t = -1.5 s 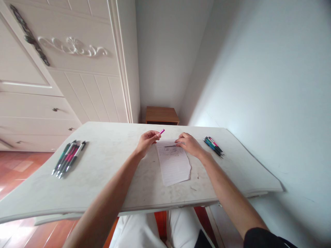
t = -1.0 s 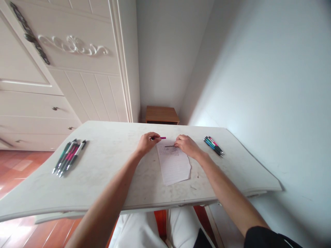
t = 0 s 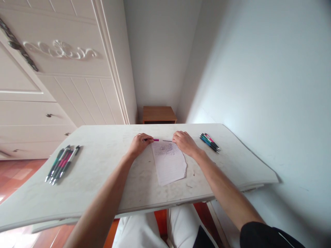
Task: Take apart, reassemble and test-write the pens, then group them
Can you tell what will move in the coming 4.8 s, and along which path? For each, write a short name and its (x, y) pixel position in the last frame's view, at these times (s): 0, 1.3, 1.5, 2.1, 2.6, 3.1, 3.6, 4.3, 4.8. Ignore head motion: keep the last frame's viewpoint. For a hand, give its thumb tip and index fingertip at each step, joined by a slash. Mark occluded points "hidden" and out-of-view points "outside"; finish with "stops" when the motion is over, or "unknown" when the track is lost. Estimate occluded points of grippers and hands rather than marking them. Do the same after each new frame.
right hand: (173, 141)/(174, 142) (170, 141)/(169, 142) (171, 141)/(169, 142) (169, 140)/(167, 142) (182, 135)/(180, 136) (180, 140)/(178, 141) (177, 138)/(176, 139) (175, 140)/(173, 141) (171, 142)/(169, 143)

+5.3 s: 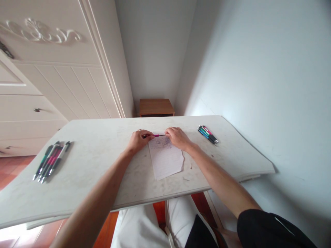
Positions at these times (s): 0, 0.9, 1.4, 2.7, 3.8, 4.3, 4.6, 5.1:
black pen grip section: hidden hidden (180, 132) (174, 130) (171, 131) (165, 134) stops
right hand: (167, 134)/(165, 136) (170, 127)/(167, 129) (181, 135)/(183, 134) (174, 131)/(173, 130) (172, 132)/(171, 131) (165, 134)/(164, 135) stops

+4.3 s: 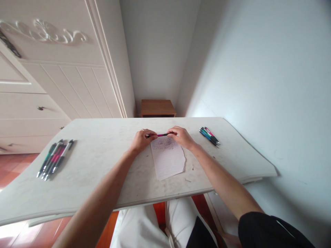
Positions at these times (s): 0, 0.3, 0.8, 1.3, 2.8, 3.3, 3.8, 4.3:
left hand: (157, 136)/(157, 136) (157, 135)/(157, 135) (157, 133)/(156, 132) (159, 133)/(156, 131) (158, 132)/(156, 128) (155, 129)/(154, 129) (154, 128)/(154, 136) (154, 127)/(155, 130)

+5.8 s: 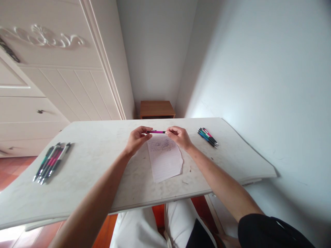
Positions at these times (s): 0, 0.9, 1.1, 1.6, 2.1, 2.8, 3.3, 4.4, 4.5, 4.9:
pink pen barrel: (155, 132) (155, 133) (155, 133) (154, 133) (155, 133) (151, 126) (160, 126) (165, 127) (163, 128) (161, 126)
black pen grip section: (165, 132) (165, 133) (165, 132) (165, 132) (165, 133) (161, 122) (171, 124) (180, 125) (178, 126) (174, 123)
left hand: (154, 134)/(151, 130) (154, 135)/(153, 132) (153, 134)/(152, 132) (153, 131)/(152, 137) (154, 134)/(152, 132) (148, 126)/(148, 127) (156, 127)/(155, 126) (159, 127)/(159, 127) (158, 127)/(158, 126) (155, 126)/(155, 126)
right hand: (166, 133)/(167, 135) (166, 133)/(166, 135) (166, 133)/(166, 135) (165, 133)/(165, 134) (165, 132)/(166, 135) (152, 147)/(153, 146) (143, 153)/(145, 152) (144, 157)/(150, 154) (144, 156)/(149, 153) (141, 155)/(142, 154)

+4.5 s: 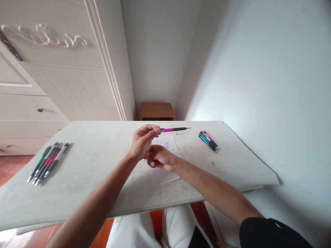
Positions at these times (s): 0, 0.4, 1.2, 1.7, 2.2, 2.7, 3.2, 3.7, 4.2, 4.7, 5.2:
pink pen barrel: (164, 130) (162, 128) (153, 127) (155, 131) (155, 133) stops
black pen grip section: (179, 129) (176, 126) (165, 126) (165, 130) (165, 133) stops
left hand: (159, 130)/(158, 129) (156, 129)/(156, 128) (149, 128)/(149, 127) (152, 131)/(151, 131) (153, 132)/(152, 133) (152, 131)/(150, 134) (153, 132)/(151, 134) (154, 132)/(152, 136) (154, 131)/(152, 135) stops
right hand: (144, 159)/(149, 156) (140, 158)/(141, 157) (161, 137)/(161, 132) (167, 130)/(168, 130) (167, 132)/(167, 133) (181, 129)/(180, 127) (178, 131)/(176, 132) (175, 131)/(175, 132) (173, 133)/(173, 134) stops

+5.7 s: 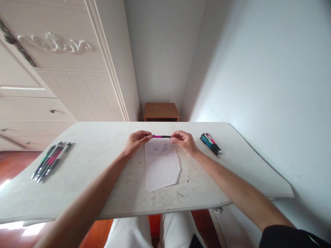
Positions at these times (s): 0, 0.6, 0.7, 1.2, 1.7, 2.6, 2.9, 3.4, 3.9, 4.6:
black pen grip section: (166, 136) (167, 136) (167, 136) (167, 136) (168, 135) (168, 135) (168, 135) (169, 136) (170, 136) (171, 145)
right hand: (171, 139)/(172, 137) (172, 136)/(173, 137) (172, 136)/(173, 137) (172, 136)/(173, 137) (173, 136)/(173, 136) (173, 136)/(174, 136) (173, 136)/(174, 136) (175, 136)/(175, 137) (175, 135)/(174, 138) (169, 141)/(167, 143)

